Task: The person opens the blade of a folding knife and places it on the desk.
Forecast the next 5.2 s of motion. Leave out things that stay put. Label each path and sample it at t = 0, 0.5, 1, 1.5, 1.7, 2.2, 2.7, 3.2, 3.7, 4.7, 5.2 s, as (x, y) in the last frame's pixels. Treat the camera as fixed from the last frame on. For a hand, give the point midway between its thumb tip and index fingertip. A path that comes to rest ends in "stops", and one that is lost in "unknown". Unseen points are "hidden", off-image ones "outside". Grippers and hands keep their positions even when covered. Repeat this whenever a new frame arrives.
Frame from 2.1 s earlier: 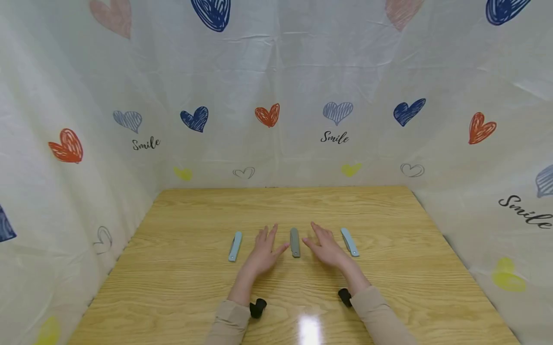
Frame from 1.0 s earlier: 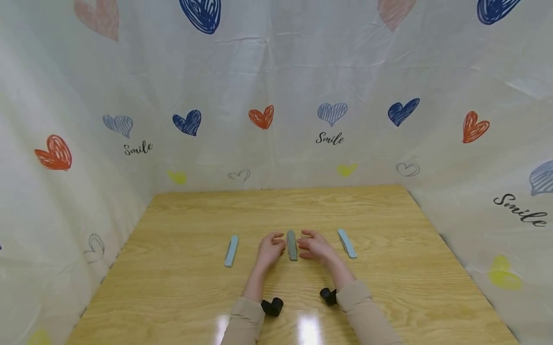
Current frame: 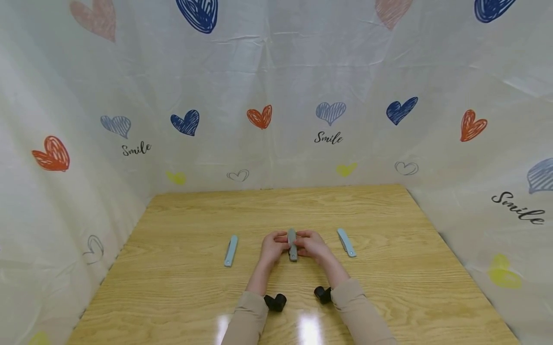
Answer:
left hand: (286, 241) (288, 238) (287, 238) (285, 238) (286, 238) (284, 238) (282, 237) (280, 236) (278, 235) (275, 236) (272, 236)
right hand: (293, 238) (291, 233) (290, 232) (292, 233) (292, 233) (294, 232) (297, 232) (299, 231) (302, 231) (305, 230) (309, 229)

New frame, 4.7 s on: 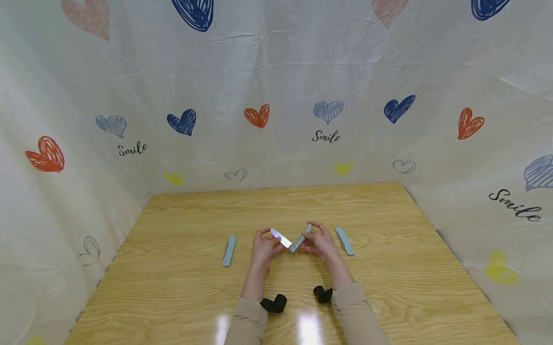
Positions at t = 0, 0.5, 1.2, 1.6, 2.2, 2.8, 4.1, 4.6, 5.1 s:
gray-green folding knife: (296, 243) (297, 242) (296, 240) (295, 239) (294, 237) (292, 236) (290, 229) stops
left hand: (273, 236) (270, 235) (268, 236) (267, 236) (265, 237) (265, 238) (262, 234) stops

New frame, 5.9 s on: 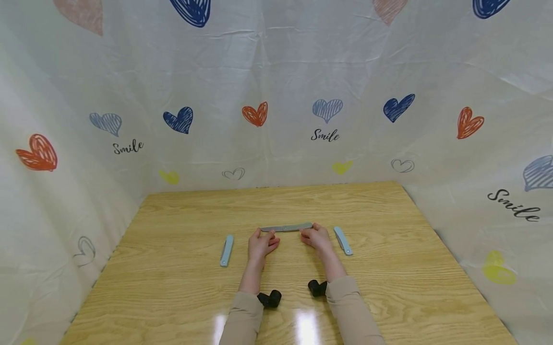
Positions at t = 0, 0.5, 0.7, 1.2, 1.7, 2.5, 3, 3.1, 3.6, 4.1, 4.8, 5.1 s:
light blue folding knife: (226, 250) (226, 250) (226, 250) (226, 250) (226, 250) (228, 253) (239, 247) (243, 245) (270, 241) (283, 246) stops
left hand: (262, 232) (261, 231) (257, 229) (240, 234) (213, 245) (216, 251) (229, 245) (234, 243) (262, 238) (277, 241) stops
right hand: (306, 228) (299, 227) (287, 228) (254, 242) (235, 247) (230, 249) (242, 242) (245, 240) (268, 234) (279, 237) stops

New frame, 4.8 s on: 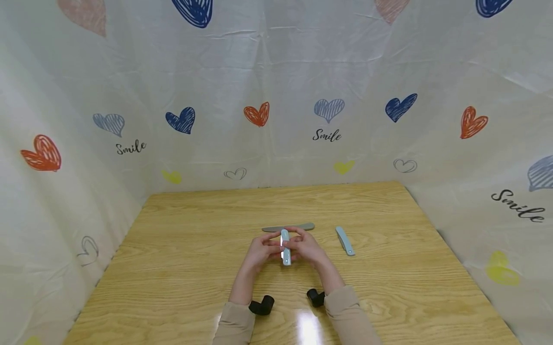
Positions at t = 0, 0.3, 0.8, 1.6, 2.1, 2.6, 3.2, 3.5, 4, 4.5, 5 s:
right hand: (280, 237) (280, 237) (283, 237) (284, 236) (285, 237) (286, 237) (289, 236) (291, 235) (293, 234) (295, 234) (299, 234)

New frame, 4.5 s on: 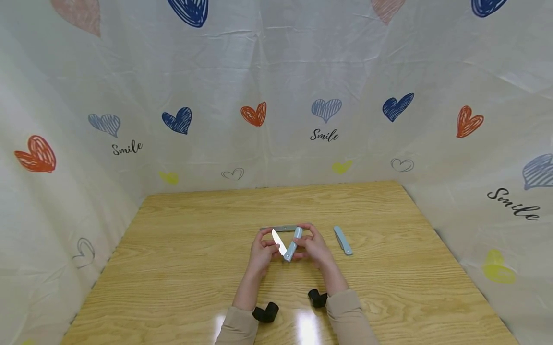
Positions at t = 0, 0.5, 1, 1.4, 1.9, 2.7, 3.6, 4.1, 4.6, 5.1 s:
light blue folding knife: (291, 250) (292, 248) (292, 243) (292, 241) (290, 238) (289, 237) (290, 235) (289, 232) (289, 234) (289, 237)
left hand: (273, 240) (271, 240) (268, 238) (266, 236) (263, 238) stops
right hand: (292, 234) (297, 234) (301, 231) (304, 229) (306, 229) (307, 232) (308, 230) (308, 229) (309, 235) (309, 237)

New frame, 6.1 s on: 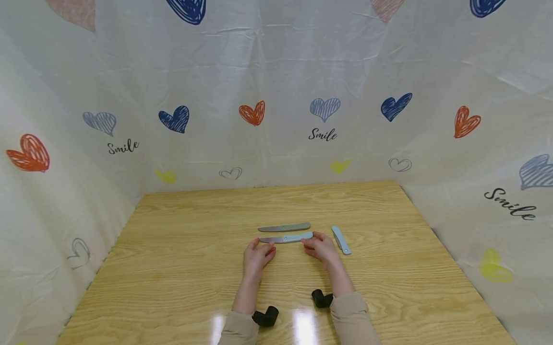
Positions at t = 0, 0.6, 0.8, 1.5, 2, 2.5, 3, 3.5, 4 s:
light blue folding knife: (341, 241) (341, 241) (341, 241) (341, 241) (339, 240) (341, 243) (334, 240) (313, 242) (294, 250)
left hand: (262, 243) (270, 239) (281, 236) (328, 237) (334, 239) (334, 240) (327, 236) (308, 234) (289, 243)
right hand: (307, 238) (308, 236) (317, 230) (356, 231) (349, 236) (345, 240) (334, 235) (310, 234) (289, 240)

